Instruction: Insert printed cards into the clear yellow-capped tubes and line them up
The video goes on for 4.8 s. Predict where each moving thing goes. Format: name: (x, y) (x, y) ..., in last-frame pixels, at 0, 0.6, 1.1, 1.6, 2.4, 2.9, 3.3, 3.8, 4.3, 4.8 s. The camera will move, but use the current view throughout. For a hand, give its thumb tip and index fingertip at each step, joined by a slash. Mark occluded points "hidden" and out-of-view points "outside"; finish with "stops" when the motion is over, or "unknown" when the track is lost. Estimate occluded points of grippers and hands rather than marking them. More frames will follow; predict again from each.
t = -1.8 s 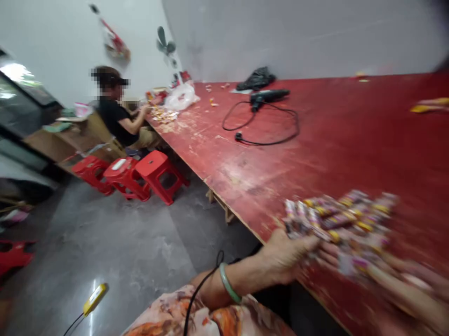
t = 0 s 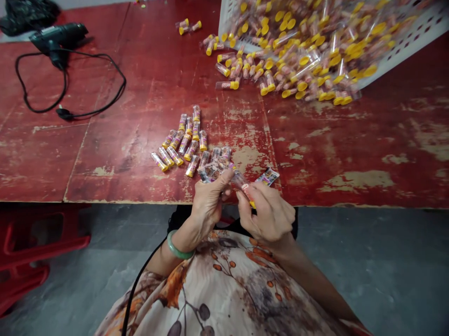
stack of printed cards: (213, 172) (223, 166) (223, 167) (226, 175) (208, 170) (179, 167) (144, 163) (166, 143) (167, 161) (197, 170)
clear yellow-capped tube: (243, 188) (254, 184) (249, 179) (246, 173) (222, 166) (195, 160) (190, 164) stops
clear yellow-capped tube: (223, 69) (223, 69) (223, 69) (223, 69) (223, 69) (223, 69) (223, 69) (218, 87) (221, 110) (227, 156)
left hand: (276, 170)/(269, 184) (287, 177)/(277, 179) (288, 180)/(279, 182) (290, 186)/(280, 191) (266, 182)/(256, 188) (235, 174)/(230, 173) (200, 158)/(201, 168) (215, 139)/(219, 145) (227, 148)/(226, 149) (257, 167)/(255, 163)
right hand: (282, 200)/(286, 190) (284, 193)/(292, 183) (295, 196)/(300, 182) (294, 189)/(289, 187) (304, 193)/(304, 183) (313, 163)/(324, 159) (268, 87)/(270, 82) (266, 92)/(265, 91) unknown

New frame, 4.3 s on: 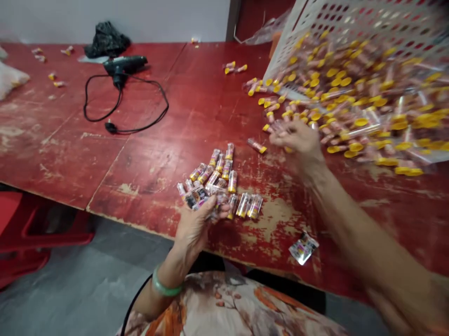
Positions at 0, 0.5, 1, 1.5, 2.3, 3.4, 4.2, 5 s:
stack of printed cards: (199, 197) (225, 212) (223, 208) (230, 212) (229, 211) (223, 237) (217, 241) (214, 225)
clear yellow-capped tube: (260, 150) (268, 220) (276, 268) (283, 269) (268, 254) (248, 252) (238, 258) (230, 228)
left hand: (262, 198)/(257, 194) (292, 229)/(287, 218) (293, 222)/(284, 216) (301, 226)/(296, 219) (298, 227)/(288, 220) (303, 265)/(292, 245) (294, 263)/(286, 246) (275, 239)/(270, 231)

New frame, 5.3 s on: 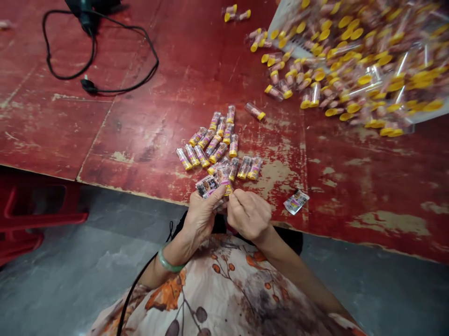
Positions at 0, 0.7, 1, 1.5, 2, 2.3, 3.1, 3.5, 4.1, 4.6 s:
stack of printed cards: (208, 186) (199, 187) (195, 187) (219, 186) (215, 186) (213, 183) (218, 186) (219, 187) (222, 189) (229, 199)
clear yellow-capped tube: (225, 182) (163, 164) stops
clear yellow-capped tube: (255, 111) (260, 106) (247, 188) (260, 190) (275, 205) (276, 226) (274, 232) (262, 221) (261, 227) (261, 214)
right hand: (272, 205)/(267, 202) (295, 110)/(296, 114) (277, 196)/(284, 181) (287, 195)/(295, 188) (313, 217)/(307, 200) (311, 226)/(313, 217) (309, 231)/(316, 222) (304, 229)/(310, 220) (307, 234)/(308, 221) (313, 225)/(310, 221)

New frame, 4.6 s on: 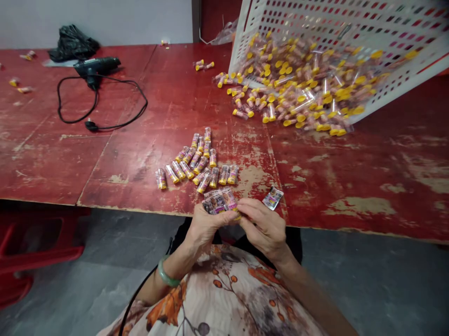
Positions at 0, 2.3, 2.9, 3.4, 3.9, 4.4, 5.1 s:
stack of printed cards: (215, 203) (268, 171) (292, 174) (261, 174) (243, 186) (240, 189) (222, 196)
clear yellow-capped tube: (232, 203) hidden hidden (172, 173) stops
clear yellow-capped tube: (241, 114) (312, 207) (317, 200) (366, 229) (310, 229) (298, 228) (275, 239)
left hand: (283, 215)/(276, 206) (310, 212)/(295, 189) (327, 222)/(312, 197) (323, 209)/(305, 195) (308, 200)/(298, 201) (306, 202)/(295, 201) (285, 195)/(279, 196)
right hand: (286, 217)/(279, 211) (326, 230)/(320, 218) (313, 221)/(318, 220) (375, 256)/(373, 242) (333, 240)/(348, 238) (327, 239)/(338, 240) (311, 237)/(317, 233)

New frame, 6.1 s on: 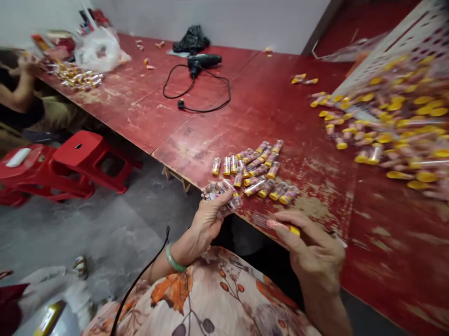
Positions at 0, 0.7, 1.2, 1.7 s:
stack of printed cards: (218, 192) (221, 203) (225, 206) (229, 210)
clear yellow-capped tube: (276, 225) (261, 225) (254, 219) (247, 213)
right hand: (317, 226)/(319, 221) (294, 222)/(291, 216) unknown

